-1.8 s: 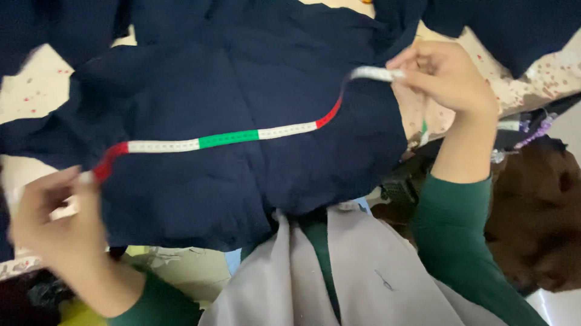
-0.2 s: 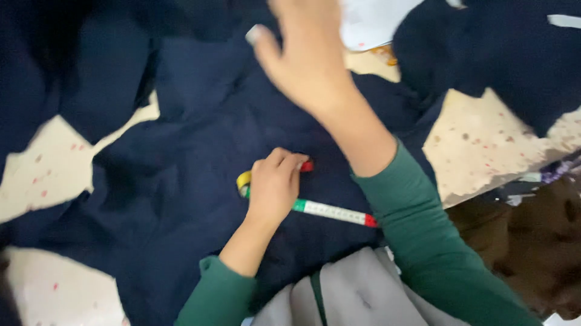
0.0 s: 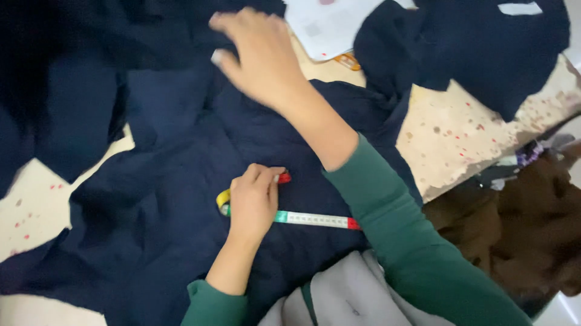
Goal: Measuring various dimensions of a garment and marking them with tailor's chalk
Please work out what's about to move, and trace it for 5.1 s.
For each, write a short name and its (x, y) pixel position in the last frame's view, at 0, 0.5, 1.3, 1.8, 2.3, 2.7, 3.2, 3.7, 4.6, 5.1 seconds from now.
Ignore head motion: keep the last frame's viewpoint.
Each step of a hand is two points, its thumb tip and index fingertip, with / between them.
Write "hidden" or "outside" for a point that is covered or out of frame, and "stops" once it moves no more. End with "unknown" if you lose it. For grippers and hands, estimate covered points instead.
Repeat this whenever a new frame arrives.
multicolored measuring tape: (286, 217) (290, 215) (358, 239) (411, 155) (442, 180) (397, 140) (386, 207) (219, 120) (204, 156) (192, 185)
navy long-sleeved garment: (236, 204) (236, 204) (236, 204) (236, 204) (254, 189) (262, 181) (256, 199) (254, 203) (256, 208) (246, 221)
left hand: (272, 177)/(283, 171) (276, 175)/(286, 168) (298, 223)/(300, 215) (291, 228)/(278, 195) (294, 222)/(278, 188) (297, 222)/(281, 187) (299, 256)/(282, 259) (281, 254)/(276, 254) (296, 261)/(281, 242) (296, 274)/(278, 246)
right hand: (224, 58)/(220, 25) (298, 40)/(323, 22) (321, 209)/(304, 212) (394, 153)/(406, 152) (395, 147)/(417, 147) (388, 149)/(403, 130) (292, 165)/(308, 164) (214, 127)/(221, 126) unknown

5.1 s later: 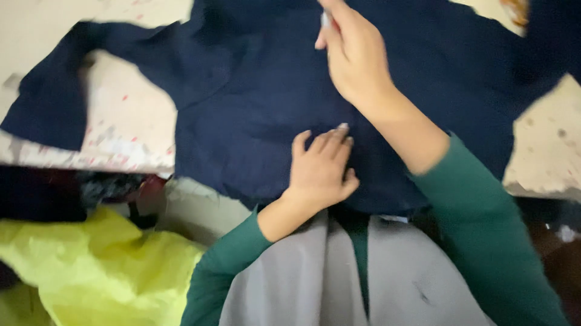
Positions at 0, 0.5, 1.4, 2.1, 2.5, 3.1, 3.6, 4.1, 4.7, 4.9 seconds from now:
multicolored measuring tape: (325, 22) (378, 103) (383, 104) (381, 106) (380, 107) (380, 106) (416, 196) (196, 107) (329, 140) (363, 110)
navy long-sleeved garment: (336, 100) (321, 106) (345, 98) (334, 105) (327, 97) (323, 93) (349, 97) stops
left hand: (350, 172)/(350, 139) (181, 111)/(166, 118) (182, 105)/(170, 98) (178, 103)/(158, 86) (169, 103)/(154, 92) (163, 103)/(154, 97) (179, 107)/(174, 100) (181, 105)/(175, 100) (187, 105)/(175, 102) (180, 105)/(171, 100)
right hand: (320, 25)/(307, 8) (305, 78)/(291, 53) (309, 78)/(296, 50) (315, 79)/(303, 51) (318, 82)/(305, 51) (318, 79)/(304, 51) (248, 61)/(276, 78) (204, 112)/(200, 107) (275, 118)/(277, 97) (440, 116)/(436, 92)

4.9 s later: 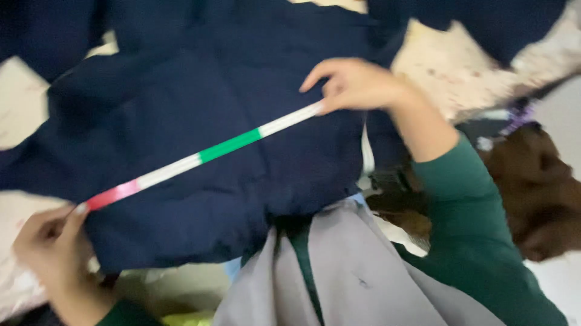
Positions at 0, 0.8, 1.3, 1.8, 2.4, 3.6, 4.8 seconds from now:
multicolored measuring tape: (259, 134) (263, 136) (269, 139) (268, 137) (266, 136) (242, 141) (261, 173)
left hand: (83, 207)/(71, 208) (80, 204)/(79, 216) (86, 207)/(75, 208) (85, 207)/(72, 209) (83, 207)/(72, 208) (40, 221)/(37, 234) (101, 242)/(100, 247)
right hand: (316, 115)/(305, 96) (416, 74)/(426, 62) (418, 79)/(429, 66) (420, 75)/(429, 66) (418, 76)/(425, 68) (404, 136)/(404, 129) (263, 174)/(269, 172)

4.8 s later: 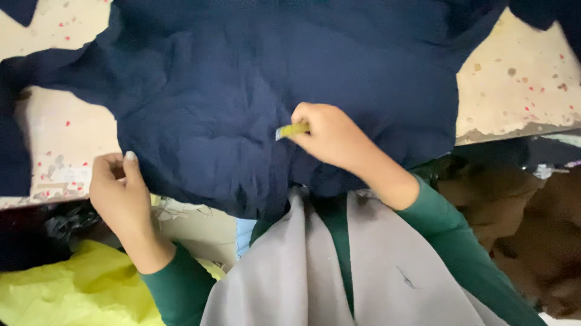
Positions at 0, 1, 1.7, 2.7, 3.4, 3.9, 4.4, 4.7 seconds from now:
multicolored measuring tape: (292, 130) (406, 99) (476, 127) (485, 141) (469, 73) (526, 60) (354, 11) outside
navy long-sleeved garment: (281, 95) (301, 94) (306, 75) (303, 75) (298, 78) (287, 98) (289, 94) (288, 91)
left hand: (127, 158)/(125, 163) (280, 97)/(286, 84) (327, 99)/(312, 47) (330, 104)/(312, 49) (330, 105)/(312, 51) (324, 96)/(307, 43) (315, 140)/(303, 108) (305, 140)/(297, 118)
right hand: (294, 132)/(301, 132) (392, 97)/(391, 98) (455, 68)/(461, 62) (463, 90)/(479, 75) (450, 75)/(474, 75) (505, 59)/(507, 49) unknown

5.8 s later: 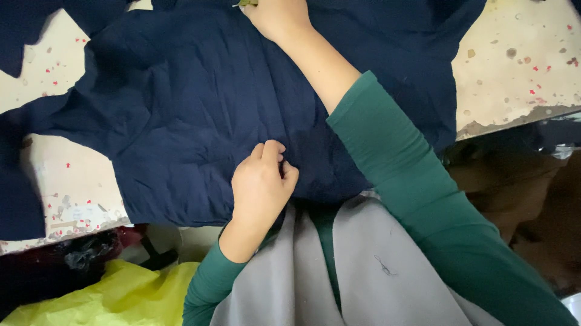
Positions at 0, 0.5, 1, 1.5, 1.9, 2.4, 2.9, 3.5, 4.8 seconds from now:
multicolored measuring tape: hidden (247, 3) (277, 39) (312, 82) (313, 81) (312, 81) (312, 82) (316, 82) (311, 85)
navy long-sleeved garment: (277, 104) (277, 102) (282, 94) (282, 94) (274, 96) (274, 98) (271, 103) (270, 103) (265, 104)
left hand: (280, 166)/(280, 152) (286, 165)/(287, 141) (296, 176)/(284, 152) (97, 173)/(91, 173) (114, 160)/(106, 174) (108, 155)/(105, 171) (124, 211)/(119, 213) (114, 216)/(119, 216) (105, 165)/(99, 163)

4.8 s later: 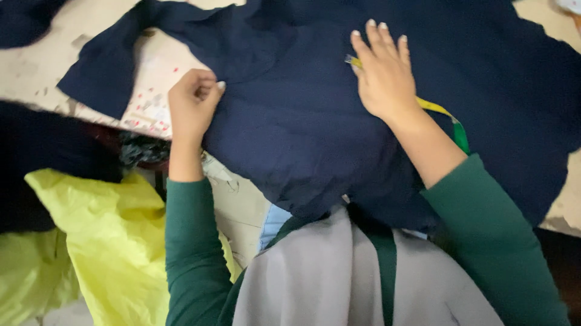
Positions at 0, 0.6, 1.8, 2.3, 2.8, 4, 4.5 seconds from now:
multicolored measuring tape: (438, 109) (437, 107) (224, 93) (235, 95) (229, 93) (386, 125) (399, 117)
right hand: (358, 66)/(354, 33) (358, 64)/(354, 32) (236, 86)/(239, 98) (243, 103)/(241, 92) (237, 95)/(237, 84) outside outside

